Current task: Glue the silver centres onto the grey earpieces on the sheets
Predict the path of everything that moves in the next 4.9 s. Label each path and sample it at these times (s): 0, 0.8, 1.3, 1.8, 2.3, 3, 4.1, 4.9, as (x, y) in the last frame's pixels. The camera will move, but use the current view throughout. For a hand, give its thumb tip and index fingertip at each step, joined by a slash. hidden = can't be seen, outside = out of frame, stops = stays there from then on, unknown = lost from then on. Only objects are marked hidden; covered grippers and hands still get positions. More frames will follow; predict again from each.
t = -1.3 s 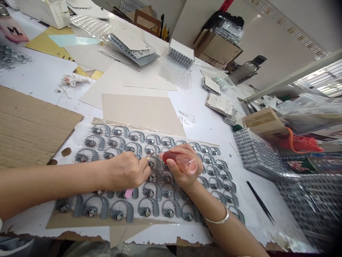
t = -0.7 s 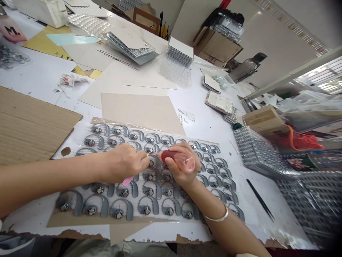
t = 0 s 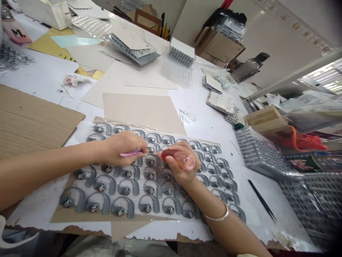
red glue squeeze bottle: (178, 159) (176, 160) (206, 136) (218, 126) (184, 121) (173, 131) (173, 133) (178, 133)
pink pick-up pen: (134, 153) (134, 152) (132, 153) (138, 137) (142, 159) stops
left hand: (140, 154)/(144, 157) (141, 152)/(144, 155) (141, 153)/(143, 155) (153, 142)/(152, 141) (148, 150)/(149, 153) (147, 152)/(148, 153) stops
right hand: (166, 155)/(169, 150) (163, 157)/(166, 149) (214, 126)/(204, 134) (235, 110)/(216, 122) (183, 108)/(181, 118) (162, 127)/(165, 131) (162, 129)/(166, 133) (169, 128)/(171, 132)

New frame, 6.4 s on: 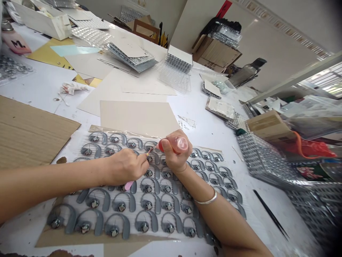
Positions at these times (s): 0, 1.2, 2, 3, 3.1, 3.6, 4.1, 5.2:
red glue squeeze bottle: (174, 146) (173, 148) (171, 149) (207, 125) (221, 120) (215, 135) (197, 148) (193, 149)
pink pick-up pen: (137, 171) (135, 164) (134, 157) (132, 156) (131, 156) (157, 167) (159, 174) (157, 173)
left hand: (141, 163)/(142, 163) (137, 159)/(139, 160) (140, 154)/(142, 156) (142, 155)/(144, 156) (142, 156)/(145, 156) (163, 162)/(165, 163) (165, 165)/(164, 166) (163, 165)/(164, 165)
right hand: (163, 139)/(165, 145) (161, 143)/(164, 148) (160, 145)/(163, 149) (217, 111)/(206, 126) (241, 105)/(220, 119) (222, 124)/(213, 131) (186, 144)/(188, 149) (181, 145)/(185, 149)

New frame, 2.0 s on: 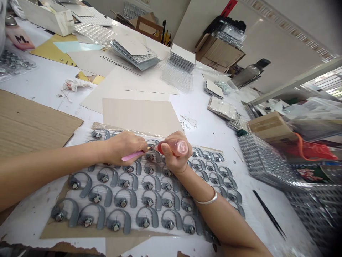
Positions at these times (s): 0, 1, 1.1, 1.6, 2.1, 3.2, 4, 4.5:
red glue squeeze bottle: (173, 148) (210, 125) (224, 120) (218, 135) (200, 147) (195, 148) (195, 148) (199, 149)
pink pick-up pen: (136, 154) (135, 154) (134, 154) (158, 165) (160, 172) stops
left hand: (142, 152)/(144, 154) (144, 153)/(146, 154) (144, 153)/(147, 154) (165, 160)/(167, 161) (166, 163)/(165, 164) stops
right hand: (162, 143)/(165, 147) (220, 111)/(209, 125) (245, 104)/(223, 118) (225, 123)/(215, 131) (188, 143)/(190, 147) (184, 144)/(187, 147) (184, 143)/(188, 147) (188, 144)/(189, 147)

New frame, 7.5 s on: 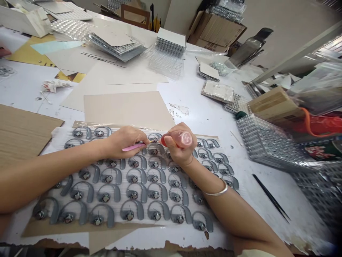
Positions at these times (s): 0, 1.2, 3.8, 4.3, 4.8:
red glue squeeze bottle: (177, 139) (211, 112) (303, 236) (294, 251) outside
pink pick-up pen: (136, 146) (138, 148) hidden hidden outside
white foam sheet of grey earpieces: (137, 175) (137, 175) (148, 166) (128, 172) (126, 182)
right hand: (165, 135)/(169, 139) (232, 92)/(212, 109) (322, 231)/(299, 227) outside/(288, 238) outside/(330, 224)

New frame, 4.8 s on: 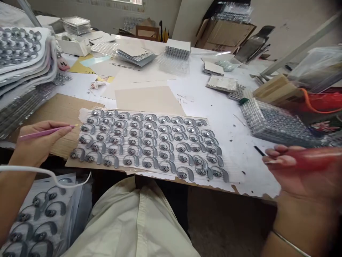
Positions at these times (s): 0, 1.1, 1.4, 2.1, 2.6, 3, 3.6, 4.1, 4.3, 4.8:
red glue squeeze bottle: (313, 159) (167, 108) (165, 111) (162, 113) (162, 114) (163, 114) (163, 113) stops
pink pick-up pen: (47, 132) (141, 134) (140, 135) stops
left hand: (77, 128)/(73, 124) (147, 128)/(149, 129) (144, 128)/(146, 132) (145, 131)/(146, 132) stops
right hand: outside/(299, 153) (156, 109)/(161, 110) (156, 113)/(159, 110) (152, 115)/(156, 112) (153, 114)/(157, 115) (153, 114)/(157, 114) (154, 113)/(158, 114) stops

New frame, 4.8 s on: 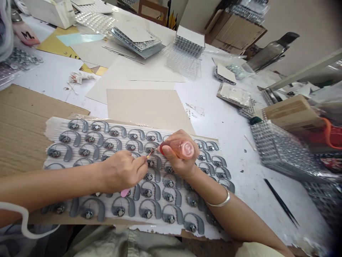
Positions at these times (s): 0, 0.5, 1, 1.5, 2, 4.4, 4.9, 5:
red glue squeeze bottle: (177, 148) (179, 149) (178, 150) (177, 152) (178, 152) (193, 119) stops
pink pick-up pen: (135, 176) (135, 175) (135, 173) (133, 169) (132, 162) (127, 160) hidden hidden
left hand: (141, 166)/(142, 167) (141, 165)/(144, 166) (140, 163)/(144, 164) (138, 161)/(141, 162) (140, 158)/(144, 159) (142, 158)/(146, 156) unknown
right hand: (162, 145)/(167, 147) (165, 146)/(169, 148) (163, 147)/(168, 150) (162, 150)/(167, 153) (163, 149)/(167, 152) (230, 98)/(235, 94) outside outside/(334, 224)

